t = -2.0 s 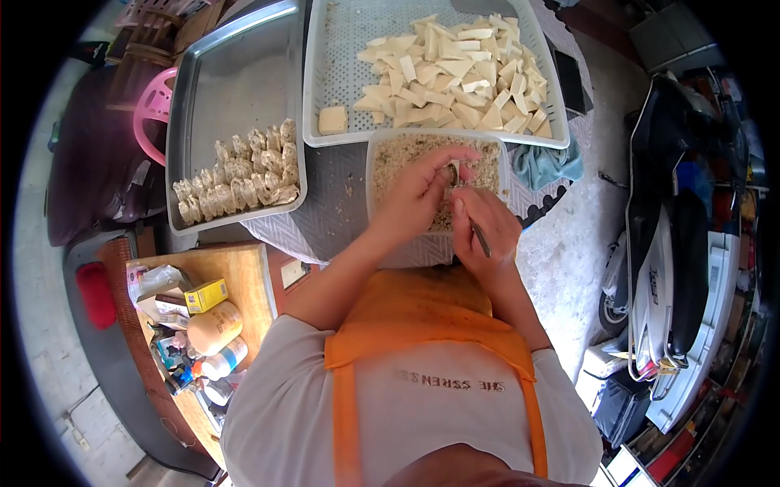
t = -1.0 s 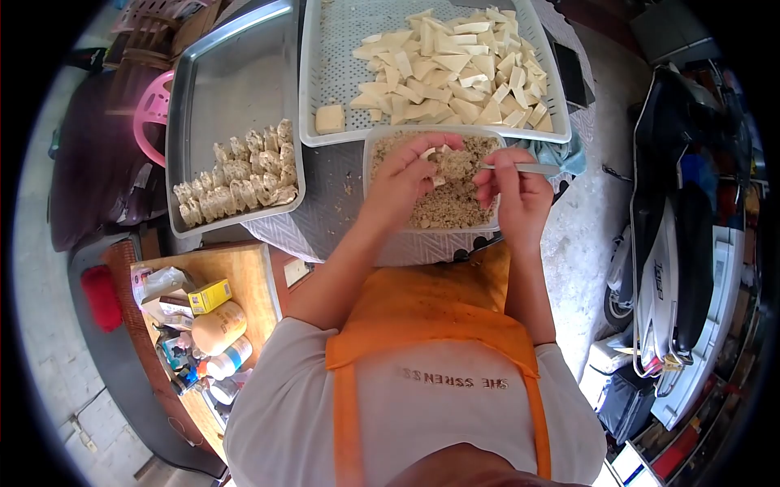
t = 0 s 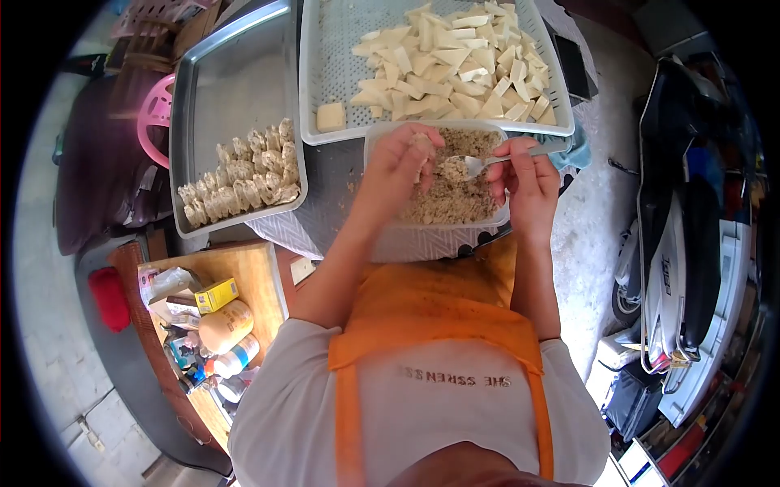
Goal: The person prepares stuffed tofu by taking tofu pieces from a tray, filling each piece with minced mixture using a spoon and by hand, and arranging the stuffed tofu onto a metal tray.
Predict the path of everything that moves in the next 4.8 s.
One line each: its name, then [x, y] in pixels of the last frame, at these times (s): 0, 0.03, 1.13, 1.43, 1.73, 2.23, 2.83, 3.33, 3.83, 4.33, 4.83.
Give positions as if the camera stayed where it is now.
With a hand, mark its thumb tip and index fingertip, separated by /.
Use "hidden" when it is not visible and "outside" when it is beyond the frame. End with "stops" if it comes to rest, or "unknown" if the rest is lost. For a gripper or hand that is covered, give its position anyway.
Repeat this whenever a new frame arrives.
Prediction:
metal spoon: [500, 159] [500, 159] [480, 167] [474, 168] [499, 169] [496, 175] [501, 172] [501, 171] [522, 173] [479, 171] [480, 178]
triangular tofu piece: [422, 155] [426, 155] [423, 164] [416, 157] [422, 162] [425, 171] [429, 163] [425, 156] [426, 164] [429, 167] [391, 162]
left hand: [430, 148]/[440, 143] [434, 150]/[444, 145] [403, 126]/[441, 141] [400, 122]/[432, 128] [412, 129]/[425, 157] [421, 141]/[426, 173] [432, 137]/[454, 152] [427, 134]/[428, 173] [423, 135]/[450, 145] [397, 123]/[449, 141] [379, 123]/[399, 155]
right hand: [516, 146]/[500, 154] [519, 145]/[502, 154] [490, 162]/[477, 159] [493, 158]/[479, 157] [515, 165]/[503, 162] [503, 168]/[493, 166] [511, 168]/[496, 165] [515, 169]/[502, 164] [540, 175]/[527, 167] [482, 165]/[474, 161] [487, 173]/[477, 170]

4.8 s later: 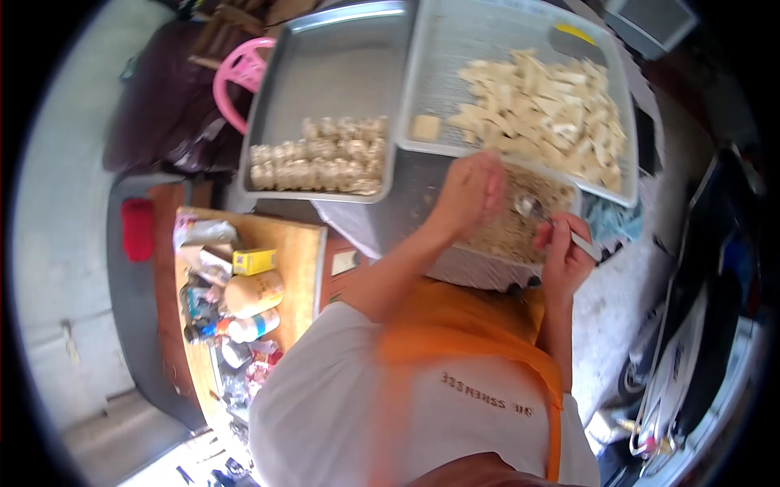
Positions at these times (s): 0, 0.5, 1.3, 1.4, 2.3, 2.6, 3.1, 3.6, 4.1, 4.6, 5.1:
metal spoon: [555, 225] [552, 225] [552, 227] [551, 227] [547, 226] [547, 227] [554, 230] [562, 251] [543, 242] [539, 204] [568, 216]
triangular tofu piece: [490, 189] [293, 119] [309, 130] stops
triangular tofu piece: hidden hidden hidden hidden hidden [485, 82] [498, 152] [517, 192] [530, 209] [506, 186] [520, 198]
left hand: [485, 150]/[494, 184] [296, 105]/[296, 100] [317, 108]/[324, 117] [318, 112]/[324, 121] [480, 62]/[468, 61] [492, 77]/[480, 70] [505, 157]/[515, 137] [520, 191]/[535, 175] [529, 207]/[552, 199] [511, 189]/[524, 184] [518, 212]/[543, 193]
right hand: [562, 223]/[554, 217] [558, 224]/[550, 217] [558, 225]/[550, 219] [558, 225]/[550, 219] [550, 227]/[547, 222] [551, 228]/[546, 223] [559, 231]/[555, 228] [562, 247]/[560, 241] [547, 234]/[545, 227] [538, 204]/[535, 210] [580, 213]/[567, 208]

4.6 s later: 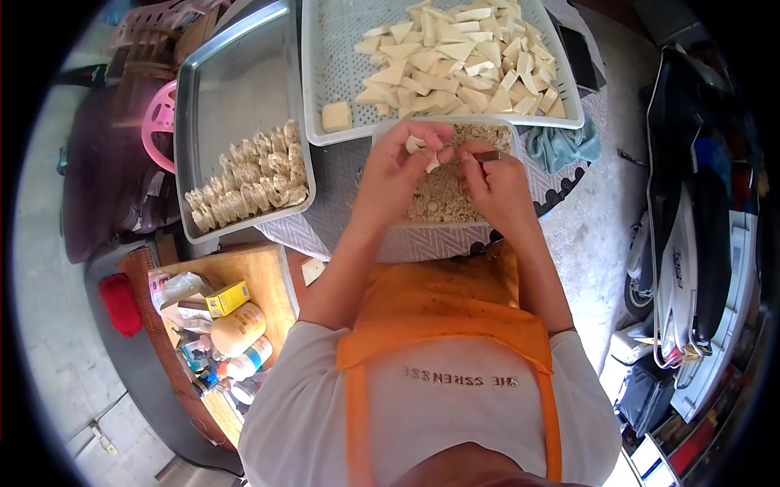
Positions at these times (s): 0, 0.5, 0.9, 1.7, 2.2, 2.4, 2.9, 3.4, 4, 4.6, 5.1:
metal spoon: [469, 157] [503, 161] [478, 175] [503, 156] [535, 165] [513, 170] [488, 165] [481, 167] [501, 177] [498, 175] [491, 175]
triangular tofu piece: [422, 151] [443, 157] [453, 156] [413, 152] [420, 154] [423, 154] [414, 159] [413, 154] [420, 159] [405, 167] [357, 166]
left hand: [429, 151]/[441, 142] [445, 173]/[468, 144] [451, 166]/[466, 144] [425, 146]/[432, 140] [437, 139]/[444, 142] [413, 121]/[445, 132] [405, 119]/[441, 132] [395, 113]/[443, 127] [410, 120]/[431, 154] [410, 127]/[425, 151] [391, 122]/[399, 157]
right hand: [467, 157]/[468, 164] [515, 153]/[499, 152] [463, 164]/[464, 158] [517, 142]/[499, 150] [541, 159]/[530, 158] [524, 167]/[512, 160] [492, 164]/[482, 157] [493, 159]/[478, 158] [504, 170]/[495, 169] [502, 171]/[495, 166] [496, 170]/[489, 165]

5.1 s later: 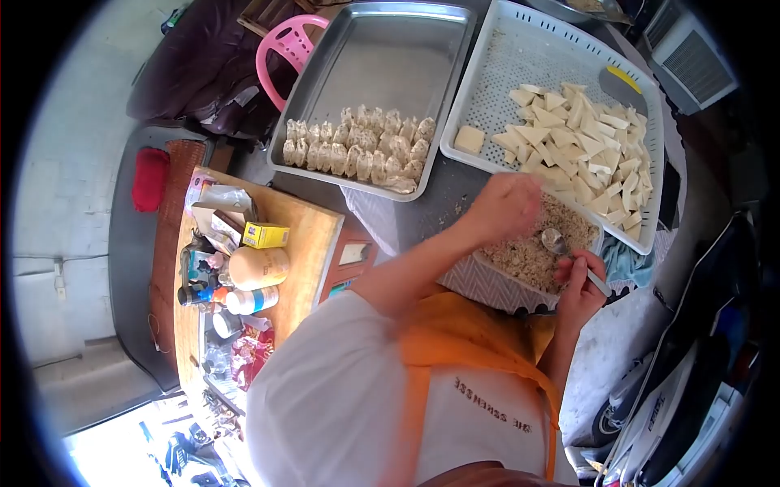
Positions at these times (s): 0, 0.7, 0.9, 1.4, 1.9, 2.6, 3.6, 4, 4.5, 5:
metal spoon: [575, 261] [572, 261] [570, 260] [572, 262] [588, 268] [599, 260] [565, 270] [591, 254] [599, 259] [589, 263]
triangular tofu piece: [526, 205] [328, 108] [326, 118] [340, 117] [357, 116] stops
triangular tofu piece: hidden hidden hidden hidden [527, 124] [517, 130] [557, 231] [543, 213] [551, 222] [556, 229]
left hand: [535, 179]/[527, 210] [331, 97]/[334, 95] [338, 99]/[341, 108] [437, 81]/[437, 79] [528, 132]/[520, 122] [532, 141]/[530, 129] [557, 228]/[582, 215] [547, 220]/[564, 210] [547, 228]/[573, 219] [559, 219]/[571, 210]
right hand: [581, 258]/[577, 252] [577, 260]/[571, 253] [575, 259]/[570, 251] [575, 259]/[571, 253] [591, 265]/[587, 259] [596, 254]/[598, 250] [561, 268]/[565, 258] [586, 249]/[585, 246] [608, 257]/[599, 252] [584, 249]/[584, 250]

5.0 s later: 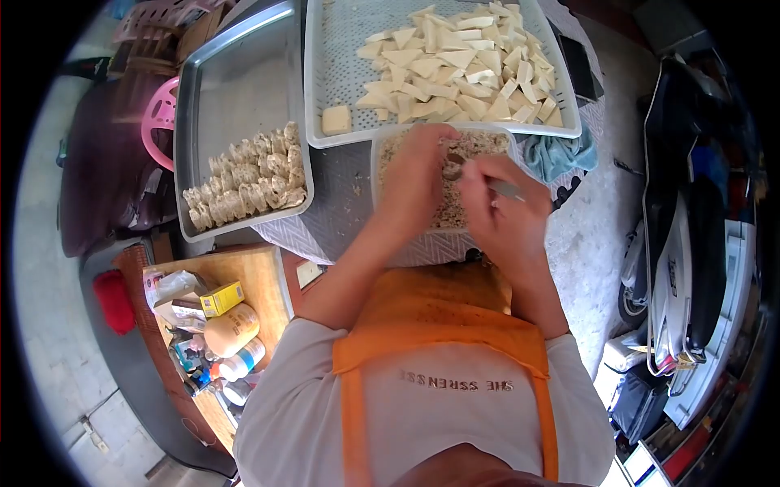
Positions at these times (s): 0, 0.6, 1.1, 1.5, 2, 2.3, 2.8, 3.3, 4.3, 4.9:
metal spoon: [487, 183] [520, 179] [486, 166] [501, 173] [514, 175] [516, 178] [512, 181] [504, 186] [515, 177] [503, 180]
triangular tofu piece: [445, 162] [430, 164] [423, 169] [417, 153] [426, 163] [429, 167] [438, 178] [424, 177] [431, 171] [435, 173]
left hand: [443, 151]/[451, 135] [431, 140]/[450, 145] [406, 128]/[445, 141] [425, 132]/[437, 136] [426, 137]/[432, 166] [429, 136]/[433, 168] [438, 145]/[459, 162] [434, 140]/[438, 179] [431, 132]/[451, 146] [431, 130]/[454, 155]
right hand: [472, 171]/[474, 172] [537, 171]/[521, 171] [502, 157]/[486, 160] [512, 163]/[496, 165] [522, 168]/[510, 169] [518, 172]/[505, 174] [518, 174]/[505, 178] [514, 178]/[501, 178] [528, 170]/[514, 169] [509, 172]/[497, 171]

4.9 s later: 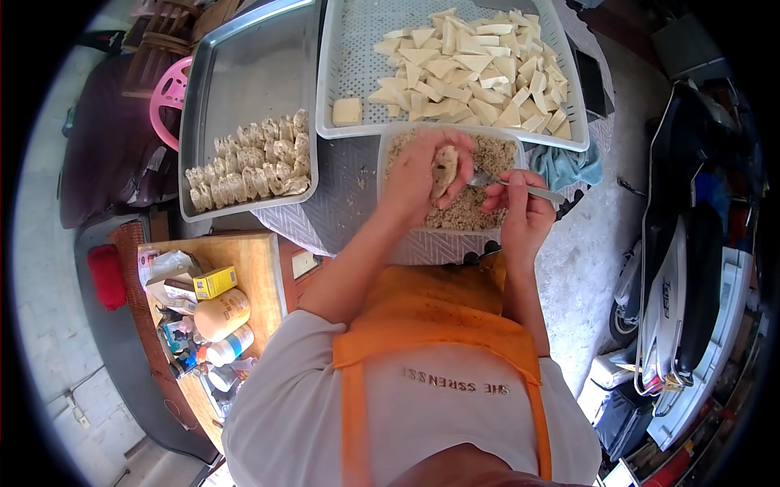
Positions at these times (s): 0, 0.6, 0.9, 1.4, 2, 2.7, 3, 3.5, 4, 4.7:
metal spoon: [509, 185] [507, 187] [502, 187] [495, 189] [495, 189] [502, 191] [507, 202] [501, 157] [523, 183] [471, 211]
triangular tofu piece: [445, 170] [432, 177] [383, 158] [200, 138] [197, 160] [194, 175] stops
triangular tofu piece: hidden hidden hidden hidden hidden hidden [398, 96] [376, 107] [435, 154] [452, 169]
left hand: [443, 129]/[464, 156] [441, 143]/[442, 172] [389, 115]/[407, 149] [210, 120]/[210, 118] [210, 135]/[214, 144] [397, 91]/[400, 83] [397, 107]/[394, 90] [379, 100]/[385, 91] [435, 154]/[447, 130] [448, 171]/[472, 145]

